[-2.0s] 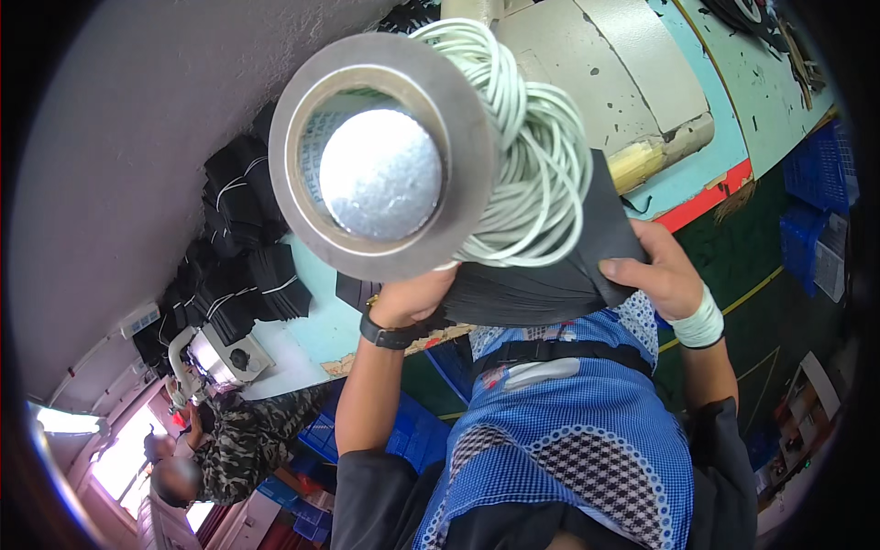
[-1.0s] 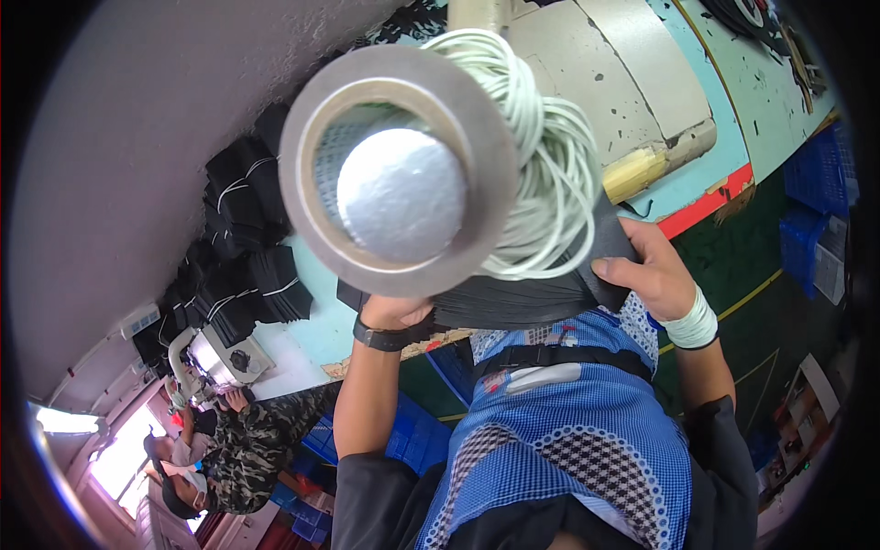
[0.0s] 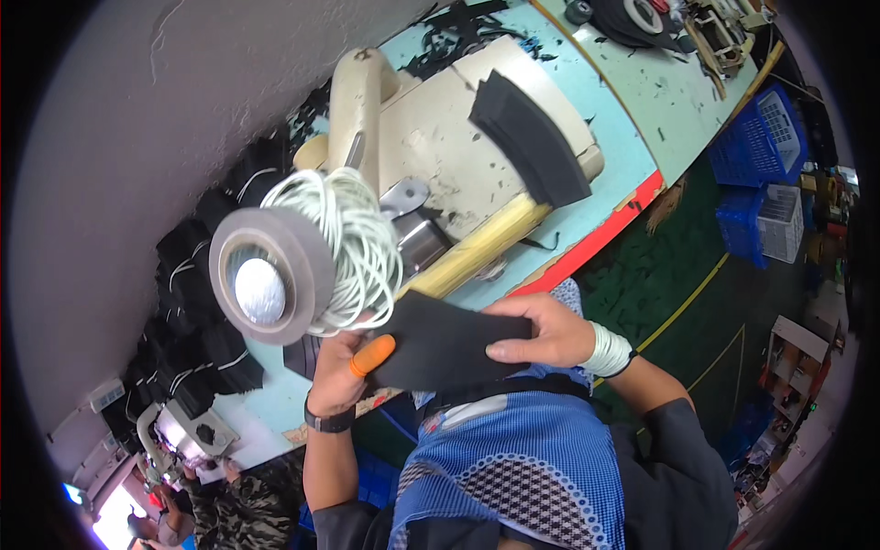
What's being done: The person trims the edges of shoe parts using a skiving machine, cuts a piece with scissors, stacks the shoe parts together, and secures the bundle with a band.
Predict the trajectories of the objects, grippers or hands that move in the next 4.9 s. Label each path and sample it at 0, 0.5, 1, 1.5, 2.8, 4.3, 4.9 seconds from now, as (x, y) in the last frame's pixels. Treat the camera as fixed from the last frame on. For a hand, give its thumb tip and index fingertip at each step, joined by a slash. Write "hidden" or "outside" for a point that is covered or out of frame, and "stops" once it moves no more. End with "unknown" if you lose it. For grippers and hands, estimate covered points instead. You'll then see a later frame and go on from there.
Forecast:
stack of black shoe parts: (443, 344) (447, 319) (449, 322) (448, 321) (457, 323) (476, 317) (475, 319)
left hand: (394, 336)/(402, 317) (393, 297)/(407, 290) (381, 303)/(389, 288) (381, 304)/(392, 285) (369, 298)/(387, 286) (382, 304)/(391, 292) (394, 305)/(399, 295)
right hand: (493, 352)/(472, 326) (492, 301)/(481, 281) (493, 298)/(482, 279) (496, 303)/(486, 282) (500, 300)/(490, 265) unknown

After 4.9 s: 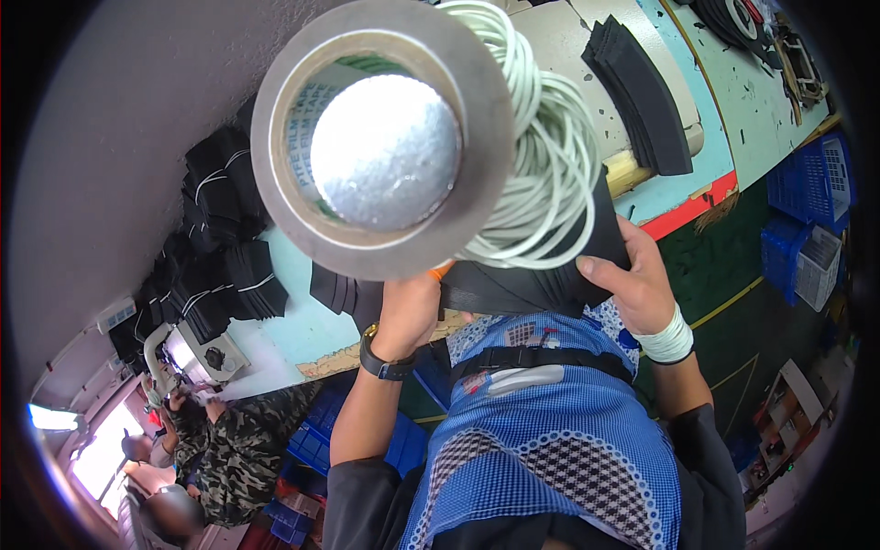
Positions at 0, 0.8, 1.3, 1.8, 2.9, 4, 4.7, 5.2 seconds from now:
stack of black shoe parts: (543, 279) (581, 251) (583, 246) (592, 231) (592, 246) (641, 279) (573, 222) (512, 297)
left hand: (451, 248)/(457, 238) (454, 260)/(468, 247) (447, 247)/(467, 258) (449, 241)/(464, 243) (550, 203)/(581, 199) (573, 271)/(583, 246) (578, 393)/(606, 325) (512, 317)/(505, 294)
right hand: (585, 259)/(572, 217) (605, 257)/(598, 202) (606, 264)/(605, 208) (595, 258)/(590, 210) (612, 271)/(602, 232) (610, 322)/(617, 263) (620, 274)/(617, 225) (549, 255)/(550, 257)

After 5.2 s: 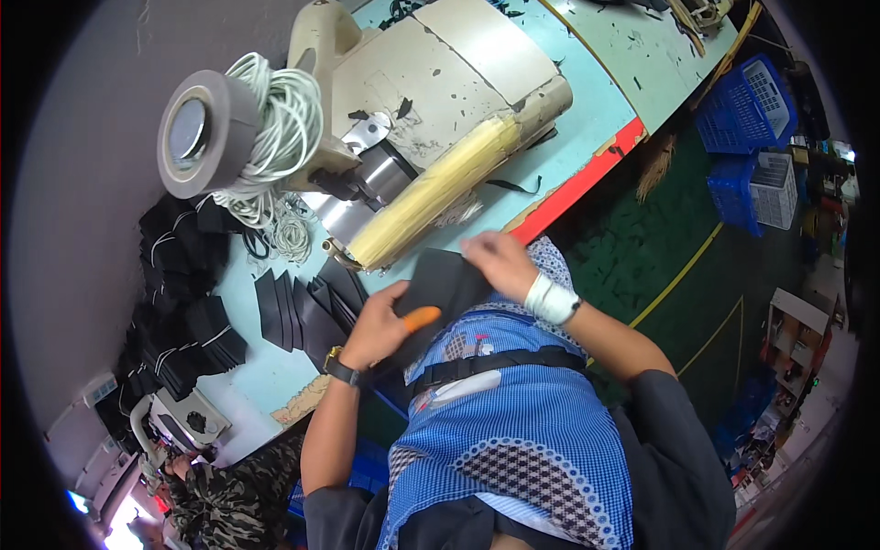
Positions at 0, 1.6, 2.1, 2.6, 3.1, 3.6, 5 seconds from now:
stack of black shoe parts: (437, 296) (426, 300) (394, 288) (410, 283) (423, 279) (435, 275) hidden
left hand: (439, 313)/(431, 296) (414, 325)/(404, 309) (371, 288)/(371, 284) (328, 251)/(309, 224) (339, 283)/(342, 275) (310, 250)/(318, 263) (348, 288)/(337, 286)
right hand: (463, 247)/(468, 251) (486, 200)/(482, 194) (425, 279)/(416, 260) (414, 160)/(406, 141) (411, 165)/(409, 148) (415, 185)/(401, 148) (499, 98)/(491, 87)

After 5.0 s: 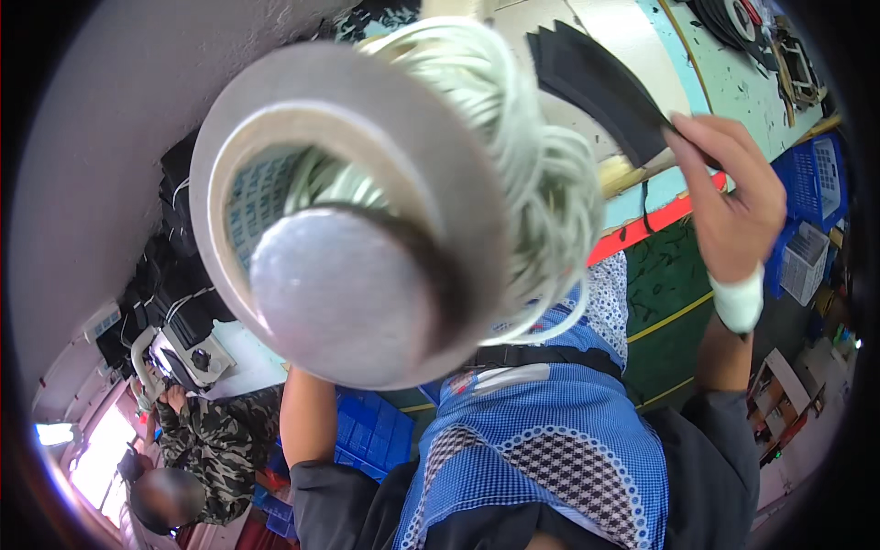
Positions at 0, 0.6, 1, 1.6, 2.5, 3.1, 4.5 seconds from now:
stack of black shoe parts: hidden (478, 340) (508, 346) (412, 290) (473, 290) hidden (512, 349)
left hand: (407, 276)/(392, 266) (431, 334)/(460, 302) (481, 363)/(497, 334) (362, 235)/(365, 214) (328, 258)/(325, 223) (368, 237)/(375, 225) (501, 368)/(500, 328)
right hand: (655, 157)/(653, 143) (621, 358)/(612, 347) (609, 219)/(602, 219) (533, 203)/(527, 169) (598, 174)/(601, 152) (574, 192)/(576, 162) (523, 333)/(521, 326)

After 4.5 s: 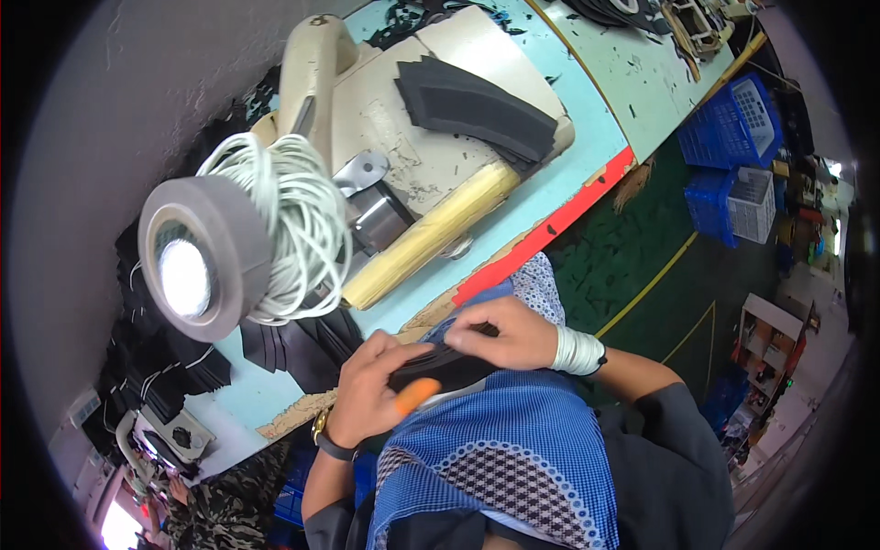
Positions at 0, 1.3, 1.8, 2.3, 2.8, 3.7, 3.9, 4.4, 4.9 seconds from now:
stack of black shoe parts: (443, 364) (366, 363) (393, 385) (395, 381) (385, 376) (368, 366) (415, 379) (397, 369) (381, 359)
pile of curved black shoe parts: (478, 107) (478, 107) (478, 107) (478, 107) (478, 107) (478, 107) (478, 107) (478, 107) (454, 97)
left hand: (437, 384)/(427, 348) (319, 316)/(309, 334) (285, 297)/(295, 287) (311, 293)/(320, 293) (317, 300)/(327, 300) (316, 291)/(322, 290) (309, 300)/(317, 294) (304, 319)/(315, 318) (325, 336)/(335, 320)
right hand: (445, 346)/(447, 342) (441, 250)/(440, 230) (433, 209)/(420, 190) (423, 222)/(412, 210) (472, 207)/(460, 199) (421, 245)/(412, 237) (469, 223)/(460, 209) (509, 158)/(500, 142) (475, 133)/(480, 94)

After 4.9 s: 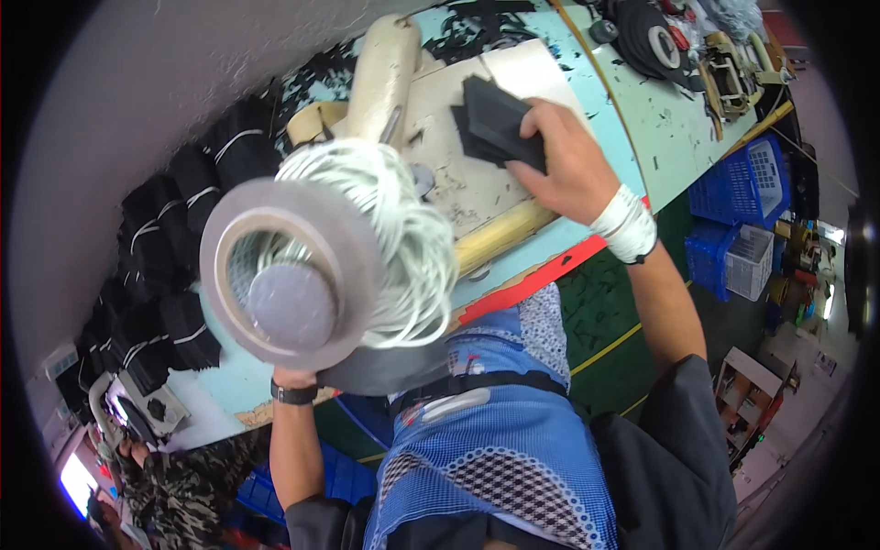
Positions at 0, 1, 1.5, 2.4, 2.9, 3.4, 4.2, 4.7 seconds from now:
stack of black shoe parts: (385, 366) (385, 338) (386, 328) hidden hidden hidden (529, 301) (603, 226)
pile of curved black shoe parts: (506, 126) (519, 152) (519, 152) (519, 152) (519, 152) (519, 152) hidden hidden
left hand: (332, 335)/(344, 321) (333, 290)/(341, 280) (308, 290)/(310, 284) (317, 293)/(324, 268) (313, 284)/(319, 276) (389, 363)/(390, 372) (527, 289)/(527, 253) (621, 232)/(591, 206)
right hand: (519, 165)/(532, 129) (471, 246)/(464, 240) (447, 239)/(445, 221) (497, 243)/(493, 220) (443, 252)/(447, 235) (570, 145)/(578, 115) (523, 331)/(526, 265) (614, 256)/(600, 213)

